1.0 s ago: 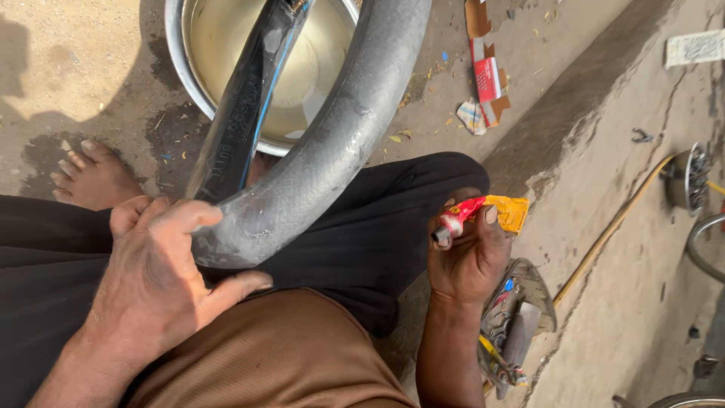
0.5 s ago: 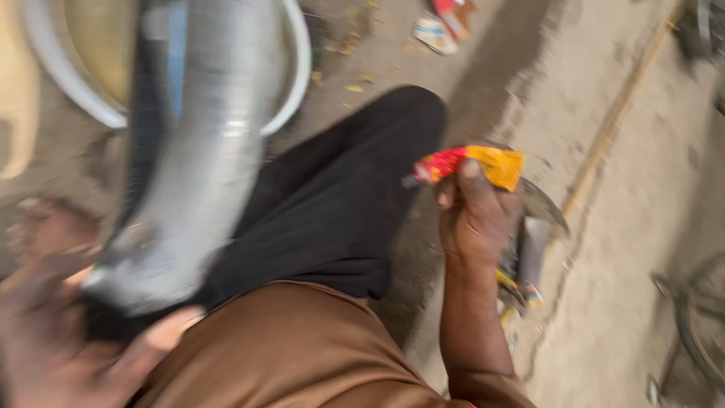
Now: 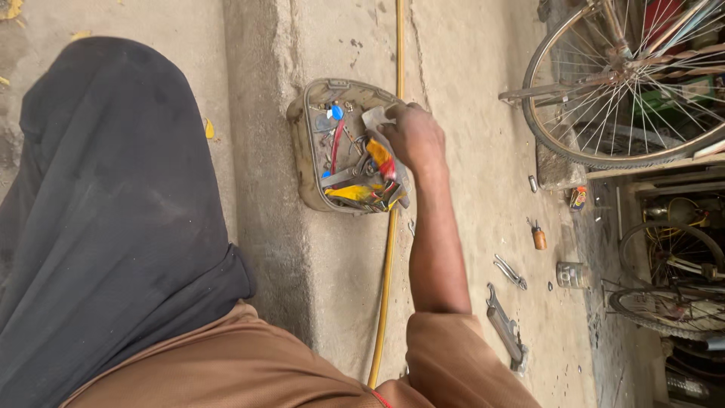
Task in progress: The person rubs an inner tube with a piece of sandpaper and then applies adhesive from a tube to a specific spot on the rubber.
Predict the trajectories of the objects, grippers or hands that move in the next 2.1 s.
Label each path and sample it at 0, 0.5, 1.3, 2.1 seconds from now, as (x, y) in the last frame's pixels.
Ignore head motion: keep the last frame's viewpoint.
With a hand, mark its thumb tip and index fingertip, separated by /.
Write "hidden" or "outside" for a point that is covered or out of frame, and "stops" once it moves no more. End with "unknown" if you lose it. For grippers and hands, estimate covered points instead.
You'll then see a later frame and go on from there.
round blue tire patch: (336, 112) (273, 185) outside outside
right hand: (380, 124)/(384, 113) (336, 111)/(339, 108) outside outside

